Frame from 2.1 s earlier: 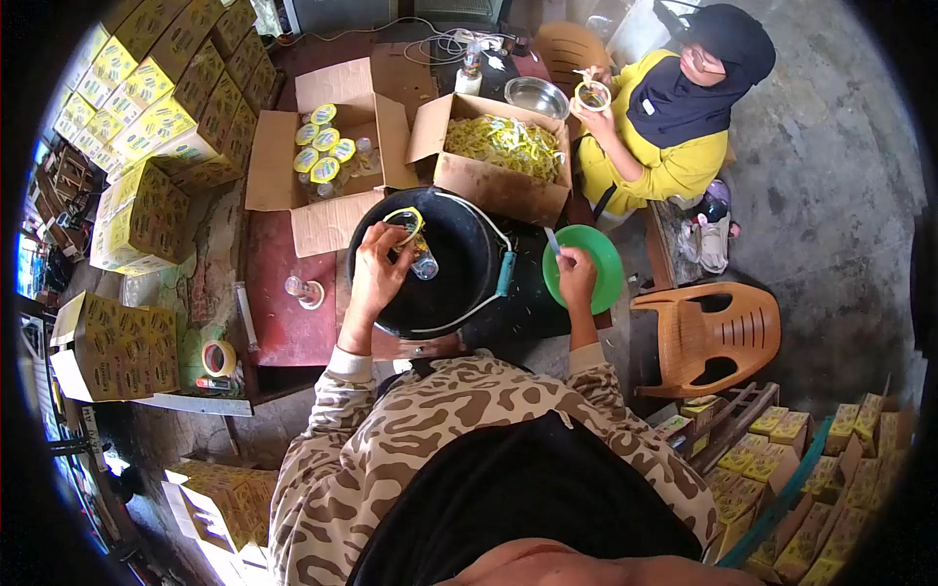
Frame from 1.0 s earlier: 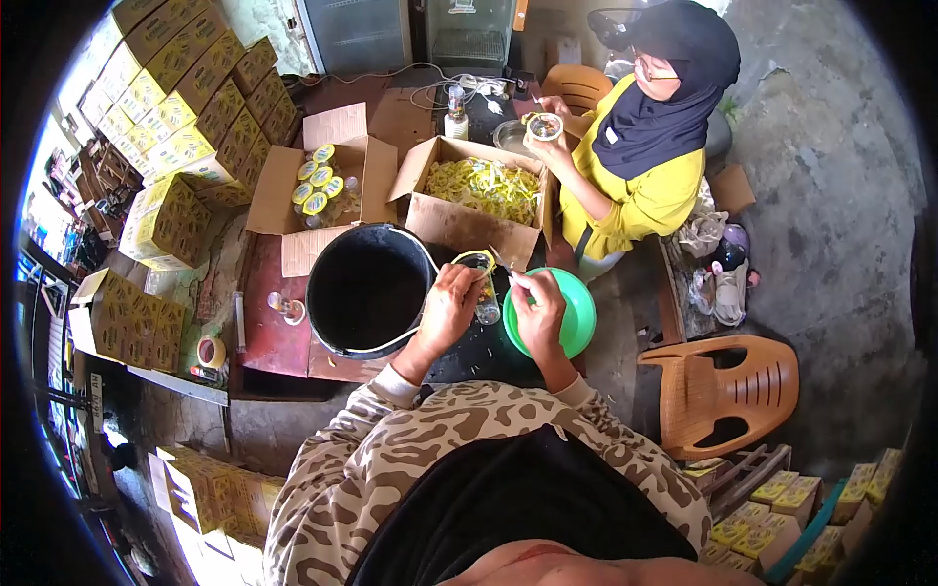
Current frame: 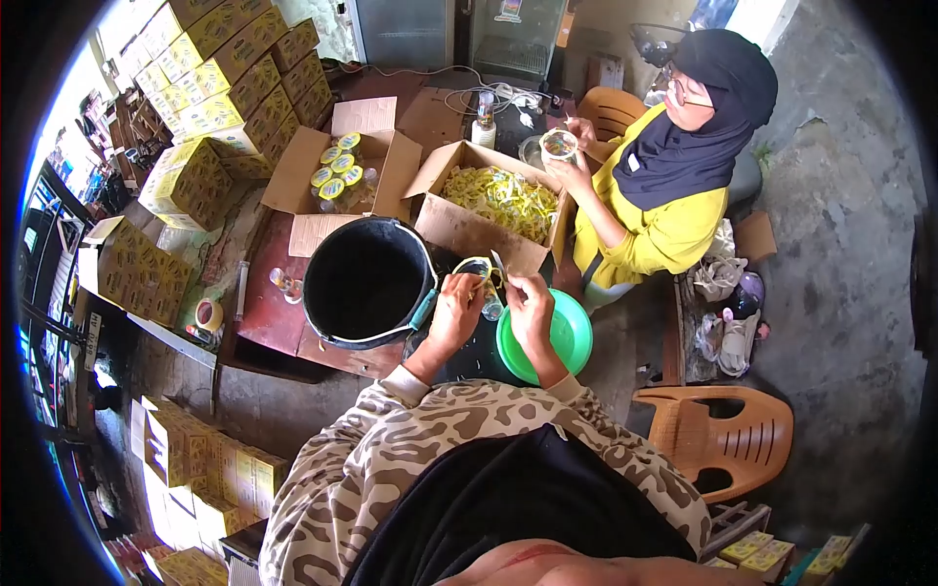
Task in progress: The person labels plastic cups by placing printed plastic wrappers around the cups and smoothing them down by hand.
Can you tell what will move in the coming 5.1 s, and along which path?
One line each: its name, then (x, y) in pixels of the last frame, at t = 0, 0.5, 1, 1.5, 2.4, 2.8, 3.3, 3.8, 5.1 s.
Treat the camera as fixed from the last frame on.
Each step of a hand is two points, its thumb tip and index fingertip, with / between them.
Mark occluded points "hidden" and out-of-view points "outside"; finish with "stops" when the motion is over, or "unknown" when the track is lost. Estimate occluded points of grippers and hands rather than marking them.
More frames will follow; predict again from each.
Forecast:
clear printed plastic cup with yellow rim: (481, 287) (482, 277) (473, 292) (464, 302) (459, 303) (459, 301) (464, 298) (470, 299) (465, 278)
small metal cutter blade: (500, 267) (513, 262) (519, 333) hidden hidden hidden (529, 346) (529, 346) (532, 338)
left hand: (481, 290)/(480, 283) (477, 271)/(476, 263) (463, 271)/(467, 269) (465, 288)/(468, 283) (460, 290)/(466, 287) (459, 293)/(466, 289) (461, 297)/(469, 291) (466, 298)/(470, 293) (461, 296)/(458, 276)
right hand: (507, 286)/(510, 279) (519, 282)/(522, 275) (522, 322)/(525, 316) (478, 286)/(479, 276) (492, 282)/(489, 278) (491, 275)/(492, 272) (520, 283)/(524, 279) (520, 231)/(536, 222) (534, 351)/(543, 346)

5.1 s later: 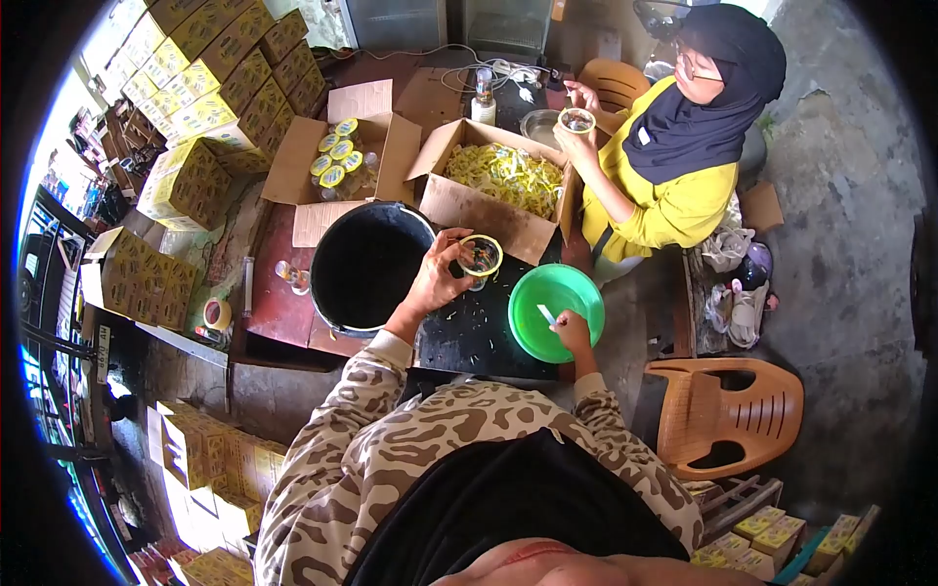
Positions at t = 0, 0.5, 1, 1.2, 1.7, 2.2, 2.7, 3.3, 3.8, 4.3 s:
clear printed plastic cup with yellow rim: (478, 259) (433, 265) (384, 263) (365, 251) (354, 253) (337, 252) (350, 263) (341, 260) (345, 254) (364, 253)
small metal cutter blade: (547, 315) (531, 272) (386, 245) (367, 244) (337, 243) (327, 230) (333, 235) (339, 237) (332, 245) (362, 240)
left hand: (474, 278)/(470, 258) (417, 265)/(416, 257) (379, 258)/(378, 252) (364, 255)/(362, 244) (356, 258)/(355, 253) (334, 258)/(333, 253) (344, 271)/(345, 268) (335, 272)/(338, 267) (345, 272)/(344, 265) (360, 270)/(362, 261)
right hand: (548, 328)/(558, 323) (533, 281)/(538, 273) (411, 250)/(410, 248) (398, 253)/(397, 248) (376, 257)/(374, 244) (373, 256)/(373, 253) (376, 262)/(377, 258) (380, 259)/(385, 258) (368, 263)/(368, 264) (389, 259)/(391, 257)

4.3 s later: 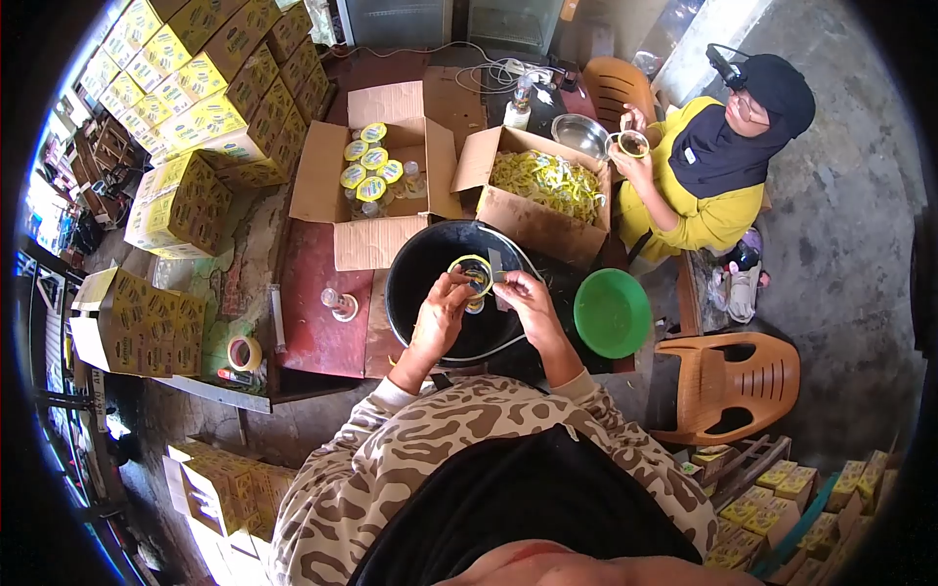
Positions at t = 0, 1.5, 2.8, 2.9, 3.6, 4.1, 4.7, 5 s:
clear printed plastic cup with yellow rim: (472, 281) (482, 289) (464, 276) (466, 276) (477, 277) (485, 269) (328, 283) (320, 288)
small metal cutter blade: (497, 274) (499, 257) (486, 274) (488, 274) (507, 259) (513, 261) (498, 264) (496, 267)
left hand: (467, 300)/(472, 291) (457, 274)/(463, 271) (480, 280)/(474, 280) (481, 280)/(477, 281) (468, 276)/(467, 273) (484, 291)/(486, 283) (296, 296)/(306, 291) (302, 302)/(311, 300)
right hand: (496, 285)/(495, 282) (508, 271)/(512, 263) (498, 292)/(499, 282) (498, 290)/(499, 282) (514, 273)/(517, 270) (513, 264)/(518, 261) (507, 278)/(509, 273) (506, 281)/(508, 276)

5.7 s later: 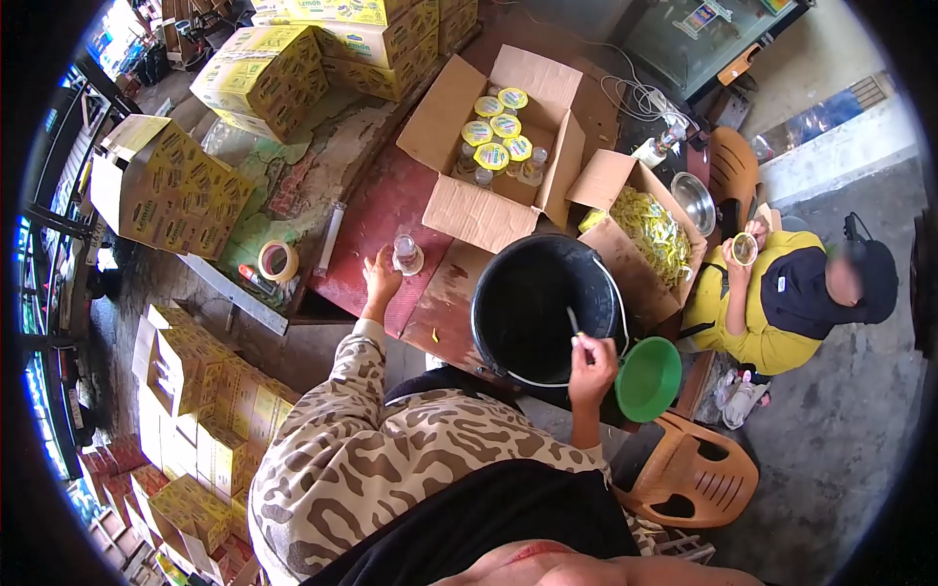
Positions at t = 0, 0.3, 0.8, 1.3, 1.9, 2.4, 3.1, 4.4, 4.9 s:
small metal cutter blade: (573, 322) (549, 327) (552, 322) (557, 325) (559, 325) (637, 344) (631, 370) (552, 326) (568, 317)
clear plastic cup with yellow sealed lid: (491, 158) (491, 158) (491, 158) (491, 158) (504, 164) (557, 224) (528, 316) (536, 324) (537, 322)
left hand: (398, 266)/(388, 246) (411, 270)/(398, 248) (384, 201)/(385, 188) (502, 178)/(498, 141) (502, 184)/(508, 150) (558, 224)/(545, 172) (538, 330)/(517, 294) (530, 337)/(530, 300) (530, 335)/(533, 297)
right hand: (576, 341)/(581, 339) (554, 343)/(557, 342) (558, 341)/(560, 339) (559, 343)/(563, 340) (562, 342)/(565, 344) (632, 359)/(643, 353) (633, 375)/(636, 372) (557, 335)/(554, 327) (591, 325)/(584, 320)

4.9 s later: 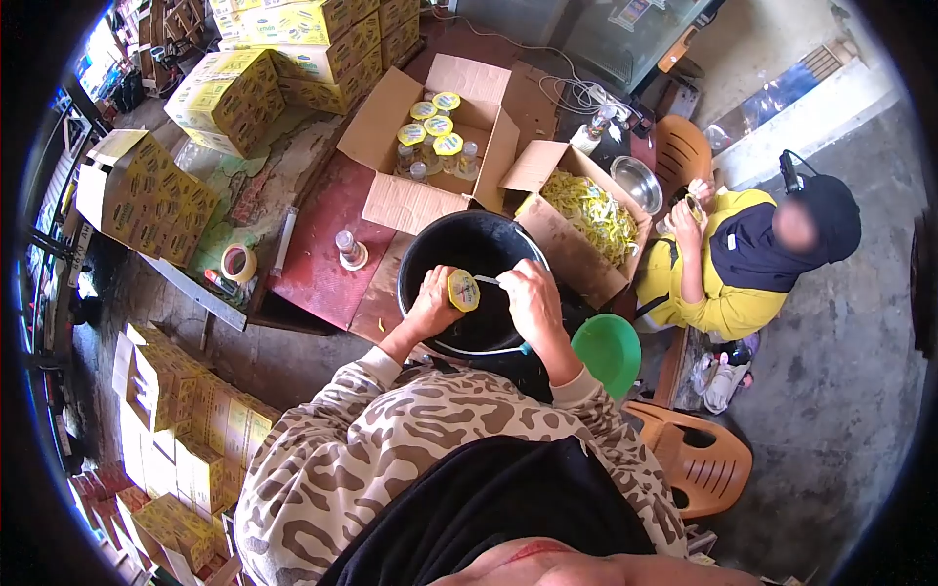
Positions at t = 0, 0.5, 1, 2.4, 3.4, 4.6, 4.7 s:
small metal cutter blade: (487, 280) (476, 292) (524, 288) (611, 329) (611, 337) hidden hidden
clear plastic cup with yellow sealed lid: (462, 292) (462, 292) (464, 281) (468, 321) (500, 293) (599, 343) (602, 346)
left hand: (461, 309)/(458, 271) (465, 308)/(457, 272) (478, 300)/(456, 265) (479, 339)/(452, 320) (513, 312)/(486, 289) (596, 355)/(608, 327) (604, 360)/(608, 333)
right hand: (510, 286)/(503, 282) (488, 293)/(488, 294) (546, 299)/(543, 295) (622, 342)/(626, 338) (621, 348)/(625, 345) (600, 339)/(617, 320) (603, 338)/(617, 323)

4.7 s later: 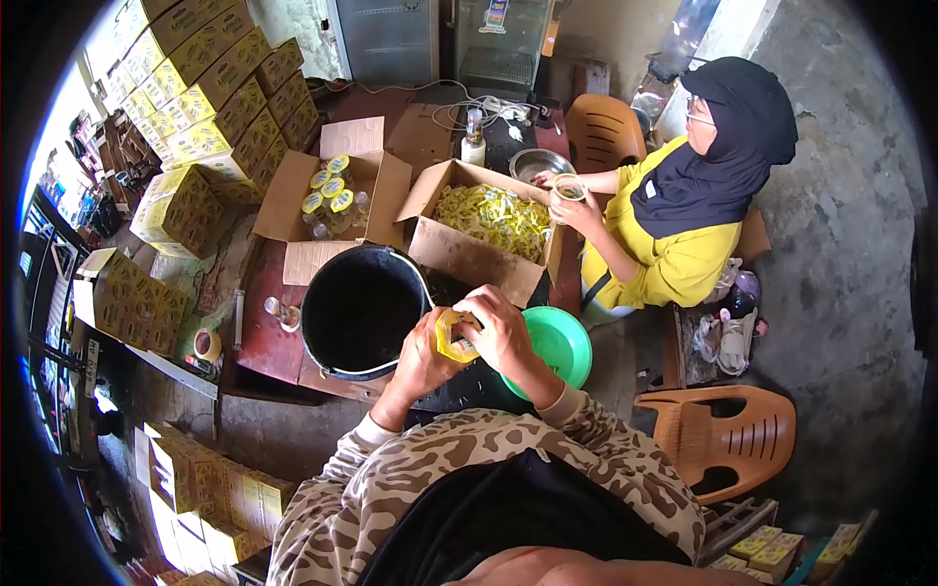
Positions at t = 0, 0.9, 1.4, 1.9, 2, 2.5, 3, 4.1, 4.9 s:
clear plastic cup with yellow sealed lid: (456, 335) (478, 341) (490, 333) (473, 326) (472, 330) (468, 348) (468, 334) (479, 341) (455, 328)
left hand: (471, 350)/(458, 320) (492, 371)/(482, 312) (499, 353)/(497, 321) (482, 349)/(470, 314) (478, 353)/(468, 318) (474, 375)/(470, 341) (473, 358)/(456, 315) (487, 363)/(475, 320) (463, 352)/(448, 318)
right hand: (460, 326)/(459, 306) (469, 310)/(472, 306) (495, 285)/(493, 288) (486, 308)/(484, 296) (468, 325)/(477, 311) (465, 330)/(473, 322) (510, 296)/(515, 299) (491, 294)/(492, 299) (461, 316)/(468, 309)

